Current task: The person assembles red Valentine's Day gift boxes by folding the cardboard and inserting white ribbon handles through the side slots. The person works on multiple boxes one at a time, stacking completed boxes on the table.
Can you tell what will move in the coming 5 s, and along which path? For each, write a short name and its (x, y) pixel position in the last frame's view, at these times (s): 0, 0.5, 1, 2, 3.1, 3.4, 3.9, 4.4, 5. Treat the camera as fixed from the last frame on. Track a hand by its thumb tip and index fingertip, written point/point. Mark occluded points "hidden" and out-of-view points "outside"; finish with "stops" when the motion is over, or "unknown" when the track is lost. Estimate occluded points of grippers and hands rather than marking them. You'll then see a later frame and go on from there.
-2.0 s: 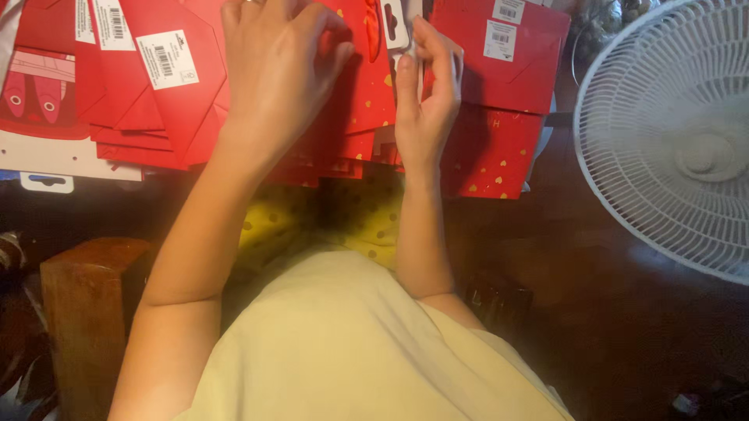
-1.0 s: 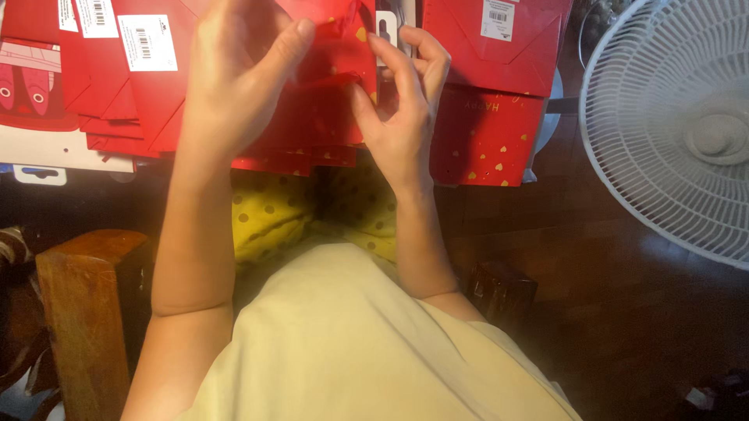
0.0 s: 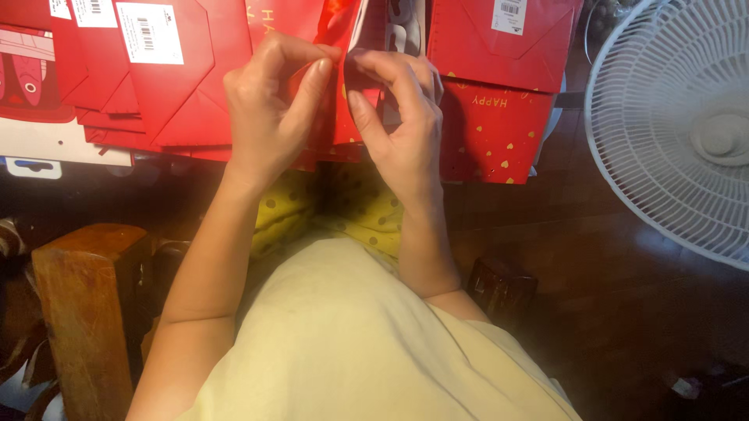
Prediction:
red satin ribbon handle: (331, 26) (329, 28) (326, 32) (337, 49) (325, 33) (313, 68) (310, 70) (307, 67) (317, 62)
left hand: (324, 60)/(320, 57) (315, 80)/(311, 76) (313, 86)/(306, 86) (301, 90)/(295, 90) (305, 30)/(308, 30) (255, 17)/outside (323, 40)/(312, 39) (318, 53)/(305, 53) (323, 46)/(312, 46)
right hand: (356, 96)/(366, 62) (345, 112)/(351, 84) (340, 100)/(344, 88) (368, 97)/(374, 84) (371, 68)/(377, 55) (364, 76)/(371, 36) (377, 65)/(363, 32) (341, 52)/(345, 46) (353, 47)/(353, 39)

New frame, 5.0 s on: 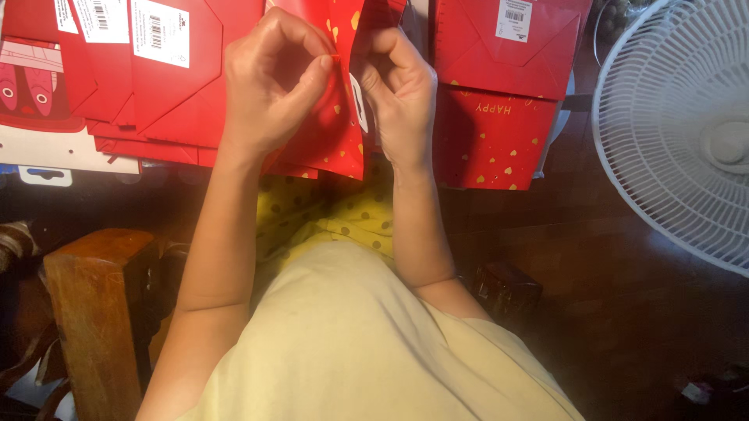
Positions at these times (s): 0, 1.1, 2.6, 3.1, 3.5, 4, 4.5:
red satin ribbon handle: (318, 76) (340, 116) outside hidden hidden hidden hidden
left hand: (325, 58)/(314, 58) (321, 121)/(316, 112) (152, 60)/(124, 39) (226, 76)/(211, 36) (117, 118)/(103, 112) (323, 94)/(328, 77) (364, 89)/(351, 80)
right hand: (354, 59)/(354, 51) (348, 114)/(357, 83) unknown

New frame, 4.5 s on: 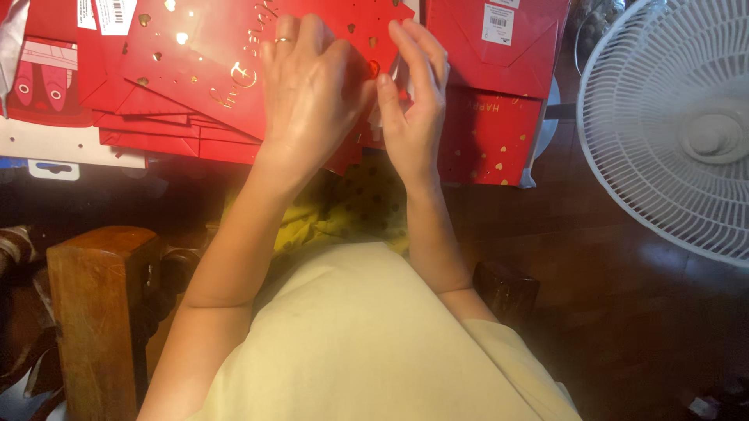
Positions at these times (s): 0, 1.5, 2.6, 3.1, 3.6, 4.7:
red satin ribbon handle: (372, 70) (276, 107) (254, 99) (251, 99) (276, 90) (288, 30)
left hand: (362, 82)/(350, 73) (350, 45)/(350, 37) (327, 40)/(318, 36) (323, 34)/(312, 30) (245, 78)/(258, 27) (328, 74)/(325, 68)
right hand: (384, 76)/(397, 33) (393, 78)/(405, 48) (354, 46)/(357, 38) (365, 50)/(368, 39) (381, 66)/(382, 54) (358, 93)/(361, 67)

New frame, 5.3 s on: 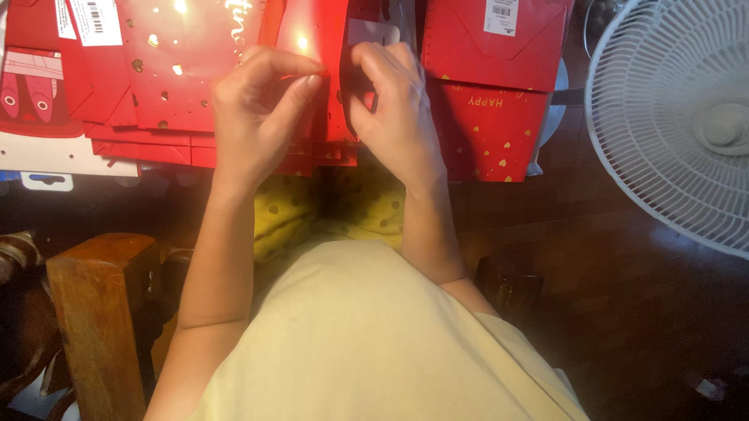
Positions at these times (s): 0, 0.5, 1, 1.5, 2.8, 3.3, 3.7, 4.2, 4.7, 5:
red Valentine's gift bag with gold hearts: (234, 53) (229, 53) (231, 55) (233, 54) (159, 48) (159, 48) (159, 48) (233, 53) (252, 40) (359, 16)
red satin ribbon handle: (275, 29) (263, 53) (283, 53) (275, 56) outside outside outside outside stops
left hand: (314, 76)/(312, 69) (263, 58)/(259, 66) (316, 83)/(305, 52) (312, 69)/(309, 65) outside outside outside (309, 157)/(301, 61) (283, 103)/(277, 84) (247, 162)/(269, 175)
right hand: (353, 92)/(354, 64) (343, 88)/(343, 74) (351, 79)/(352, 70) (353, 71)/(353, 63) outside/(20, 4) outside unknown

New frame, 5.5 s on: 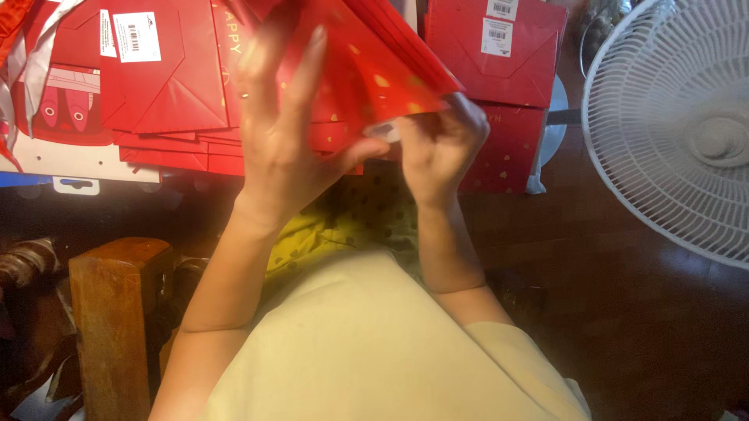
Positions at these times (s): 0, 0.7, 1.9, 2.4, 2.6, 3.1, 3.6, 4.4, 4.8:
red Valentine's gift bag with gold hearts: (351, 58) (340, 53) (319, 13) (311, 27) (323, 38) (279, 26) (279, 26) (294, 54) (311, 70)
left hand: (386, 129)/(322, 40) (342, 126)/(326, 83) outside outside (206, 7)/outside (410, 163)/(438, 103) (449, 147)/(480, 118) (223, 56)/outside (221, 12)/outside
right hand: (401, 106)/(409, 91) (398, 106)/(432, 64) outside outside (360, 94)/(354, 83) (542, 62)/(540, 59) outside outside outside

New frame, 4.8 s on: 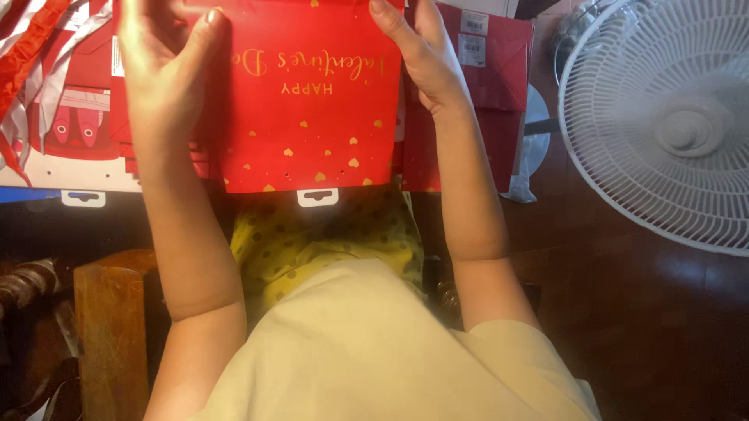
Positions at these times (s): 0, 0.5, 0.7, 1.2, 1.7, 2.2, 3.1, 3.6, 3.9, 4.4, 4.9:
red Valentine's gift bag with gold hearts: (304, 76) (306, 85) (308, 87) (318, 89) (412, 92) (449, 105) (464, 97) stops
red Valentine's gift bag with gold hearts: (269, 126) (269, 126) (269, 126) (269, 126) (269, 126) (269, 126) (269, 126) (258, 7) outside (303, 13) (238, 30)
white satin ribbon handle: hidden hidden hidden hidden (323, 32) (323, 32) (323, 32) (333, 56) (360, 73) (344, 73) (328, 90)
left hand: (223, 28)/outside (230, 49)/(228, 22) (253, 78)/(239, 31) (278, 80)/(248, 39) (364, 107)/(345, 23) (441, 137)/(431, 71) (319, 64)/(307, 62) (334, 88)/(323, 92) (358, 110)/(349, 110) (324, 113)/(312, 80) (338, 136)/(321, 82)
right hand: (380, 13)/outside (378, 39)/(370, 7) (407, 39)/(377, 22) (364, 65)/(373, 23) (469, 76)/(480, 28) (469, 92)/(488, 56) (330, 96)/(331, 56) (333, 113)/(347, 84) (335, 111)/(347, 81) (371, 113)/(397, 80) (361, 131)/(380, 92)

